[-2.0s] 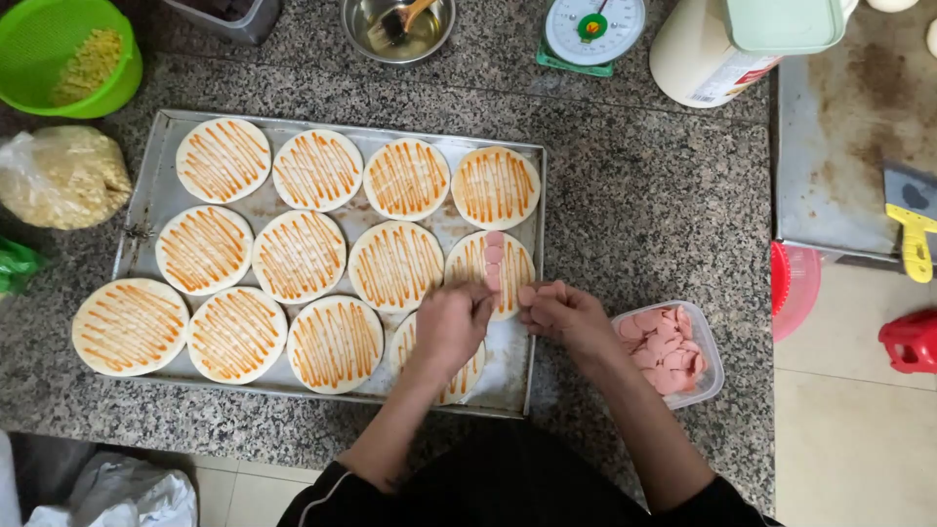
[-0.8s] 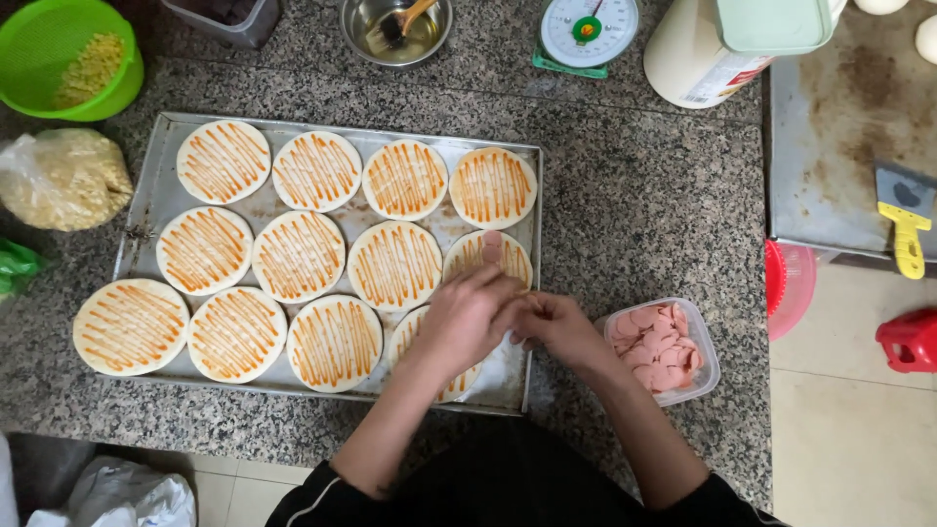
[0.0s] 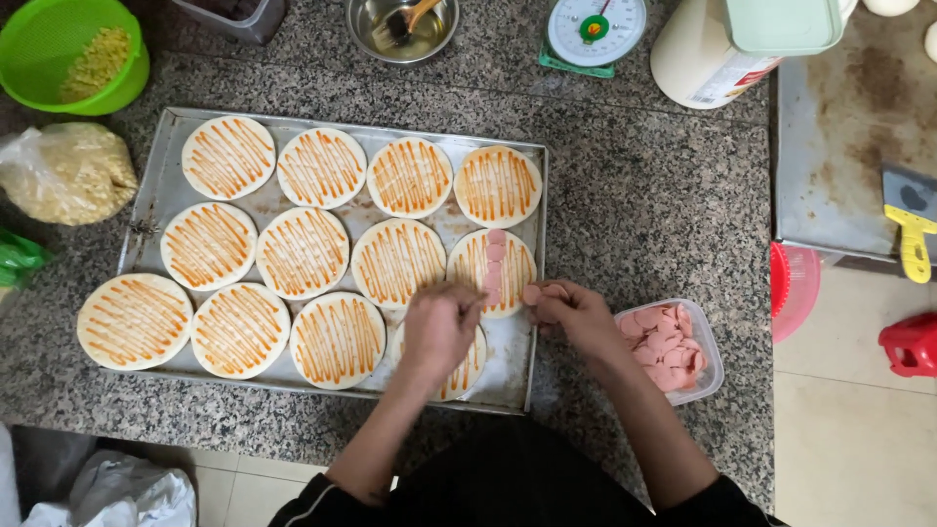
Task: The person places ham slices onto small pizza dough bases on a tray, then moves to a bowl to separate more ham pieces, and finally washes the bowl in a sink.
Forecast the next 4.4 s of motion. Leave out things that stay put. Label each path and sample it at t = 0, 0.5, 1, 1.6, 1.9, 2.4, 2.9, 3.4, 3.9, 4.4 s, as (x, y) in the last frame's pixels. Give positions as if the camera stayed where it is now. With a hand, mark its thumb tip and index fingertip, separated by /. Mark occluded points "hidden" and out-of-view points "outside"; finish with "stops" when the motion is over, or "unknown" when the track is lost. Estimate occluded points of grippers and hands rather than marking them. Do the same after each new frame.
handful of ham slices: (534, 296) (534, 298) (528, 297) (529, 284) (531, 276) (530, 276) (525, 279) (524, 279) (521, 285) (516, 283)
left hand: (485, 308)/(484, 310) (488, 310)/(478, 314) (489, 287)/(478, 294) (460, 244)/(457, 247) (476, 238)/(475, 239) (477, 236)/(467, 243) (513, 254)/(510, 251) (521, 277)/(516, 268) (513, 275)/(511, 271) (457, 253)/(453, 256)
right hand: (535, 299)/(529, 290) (537, 301)/(531, 291) (534, 285)/(522, 281) (531, 263)/(516, 260) (534, 261)/(519, 252) (533, 268)/(520, 262) (539, 256)/(518, 259) (532, 262)/(516, 254) (523, 263)/(507, 256) (526, 262)/(507, 257)

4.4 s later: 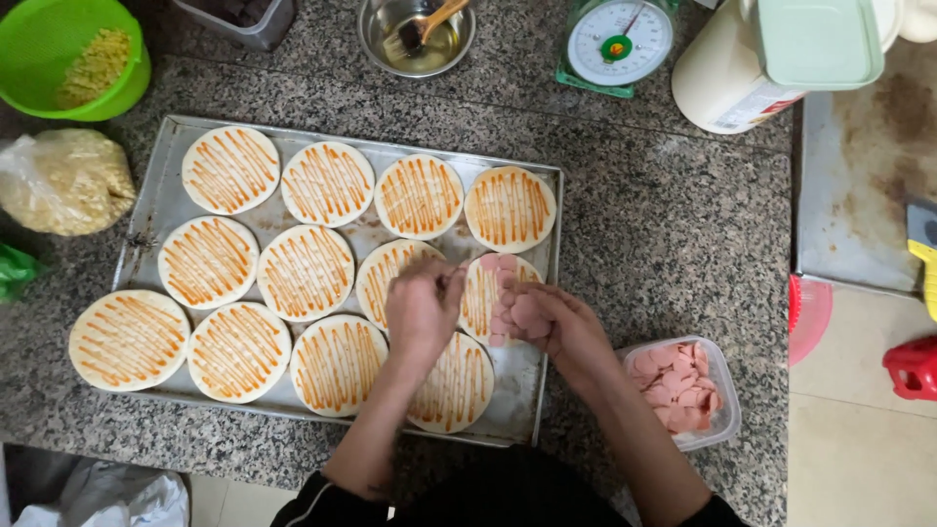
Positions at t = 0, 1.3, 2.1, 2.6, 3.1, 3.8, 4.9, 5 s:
handful of ham slices: (526, 313) (531, 308) (524, 314) (528, 316) (525, 308) (522, 313) (506, 322) (507, 324)
left hand: (466, 281)/(461, 283) (495, 281)/(487, 283) (517, 304)/(511, 290) (517, 322)/(512, 318) (471, 290)/(467, 293) (464, 285)/(452, 284) (498, 314)/(497, 302) (495, 315)/(497, 304)
right hand: (537, 292)/(517, 284) (547, 288)/(527, 289) (531, 290)/(518, 287) (537, 289)/(524, 289) (534, 299)/(526, 290) (526, 299)/(518, 293) (506, 313)/(500, 307) (505, 314)/(498, 308)

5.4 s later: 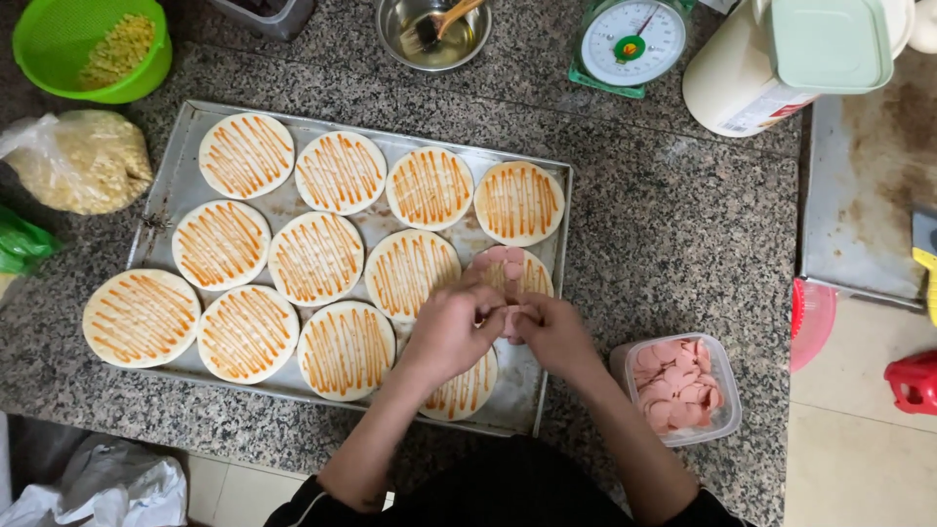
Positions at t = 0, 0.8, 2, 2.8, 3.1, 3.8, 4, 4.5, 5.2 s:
handful of ham slices: (512, 319) (527, 305) (525, 305) (522, 317) (525, 315) (538, 308) (538, 308) (539, 307) (747, 354)
round ham slice: (498, 312) (468, 290) (470, 288) hidden hidden (471, 292) stops
round ham slice: hidden hidden hidden hidden (513, 319) (476, 304) stops
left hand: (507, 316)/(503, 312) (466, 293)/(457, 293) (465, 290)/(456, 292) (510, 320)/(508, 323) (510, 321)/(514, 318) (474, 305)/(469, 307) (472, 308)/(467, 310) (471, 310)/(466, 303) (535, 318)/(535, 316)
right hand: (512, 316)/(513, 297) (527, 300)/(519, 287) (533, 292)/(524, 288) (524, 296)/(510, 295) (529, 293)/(515, 294) (549, 291)/(535, 290) (550, 292)/(535, 290) (551, 291)/(534, 291) (806, 347)/(750, 334)

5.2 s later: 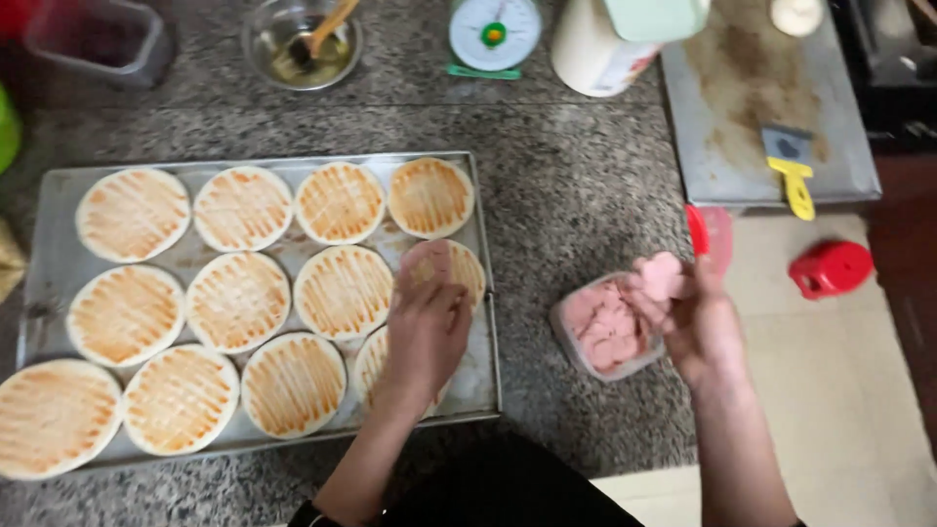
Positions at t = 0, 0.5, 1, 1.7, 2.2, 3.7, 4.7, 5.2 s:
handful of ham slices: (660, 277) (706, 331) (700, 304) (677, 282) (657, 291) (677, 316) (761, 397) (767, 440)
left hand: (468, 295)/(468, 293) (611, 342)/(606, 323) (639, 319)/(622, 297) (603, 314)/(607, 288) (640, 296)/(643, 282) (665, 318)/(666, 295) (573, 338)/(555, 321) (599, 325)/(604, 318)
right hand: (703, 256)/(659, 259) (745, 316)/(701, 310) (719, 277)/(684, 290) (695, 253)/(663, 260) (678, 265)/(639, 274) (685, 268)/(660, 284) (794, 377)/(750, 370) (800, 427)/(753, 410)

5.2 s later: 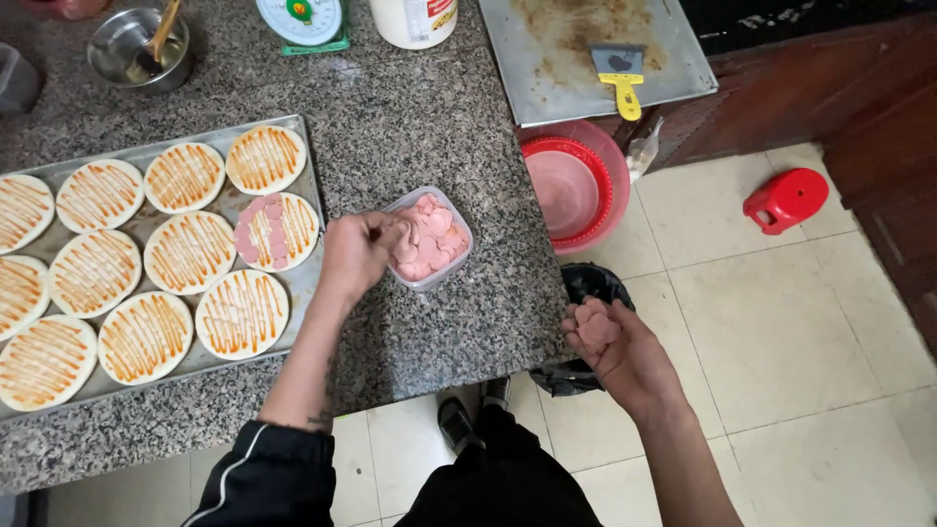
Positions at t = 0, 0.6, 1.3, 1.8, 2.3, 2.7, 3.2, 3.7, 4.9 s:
handful of ham slices: (594, 324) (589, 318) (574, 313) (614, 301) (636, 310) (615, 271) (582, 236) (513, 198) (530, 191)
green plastic colander: hidden hidden hidden (505, 206) (505, 206) (505, 206) (505, 206) (429, 233) (557, 209)
left hand: (405, 237)/(412, 230) (403, 233)/(413, 222) (662, 281)/(676, 272) (724, 226)/(722, 229) (482, 237)/(461, 234) (534, 231)/(505, 215) (565, 231)/(543, 226) (473, 232)/(440, 233) (569, 228)/(568, 231)
right hand: (615, 302)/(584, 300) (613, 296)/(583, 295) (626, 258)/(619, 272) (687, 237)/(675, 240) (678, 238)/(665, 248) (654, 214)/(640, 221) (631, 190)/(620, 198) (565, 177)/(568, 189) (582, 172)/(606, 179)

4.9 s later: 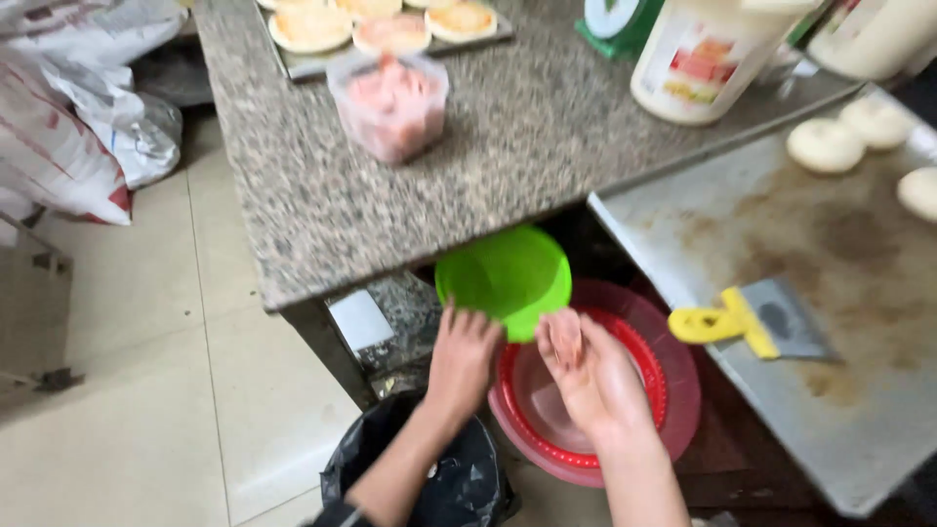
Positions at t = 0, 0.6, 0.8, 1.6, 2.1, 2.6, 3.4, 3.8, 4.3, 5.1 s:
handful of ham slices: (565, 335) (451, 357) stops
green plastic colander: (504, 281) (419, 328) (347, 240) (474, 268) (399, 247) (404, 233) (381, 190) (382, 186) (378, 173) outside
round ham slice: hidden hidden hidden hidden hidden hidden (417, 13) (409, 6) (382, 82) (382, 82)
left hand: (499, 337)/(496, 339) (354, 457)/(370, 448) (270, 389)/(297, 372) (336, 99)/(335, 81) (401, 88)/(410, 98) (463, 122)/(480, 115) (428, 51)/(441, 55) (423, 40)/(432, 57) (411, 104)/(441, 87) (434, 70)/(443, 69)
right hand: (579, 317)/(579, 349) (564, 284)/(494, 289) (561, 188)/(507, 182) (521, 315)/(536, 320) (446, 279)/(467, 283) (436, 255)/(458, 272) (465, 165)/(491, 218) (464, 167)/(482, 203) (451, 136)/(475, 164) outside

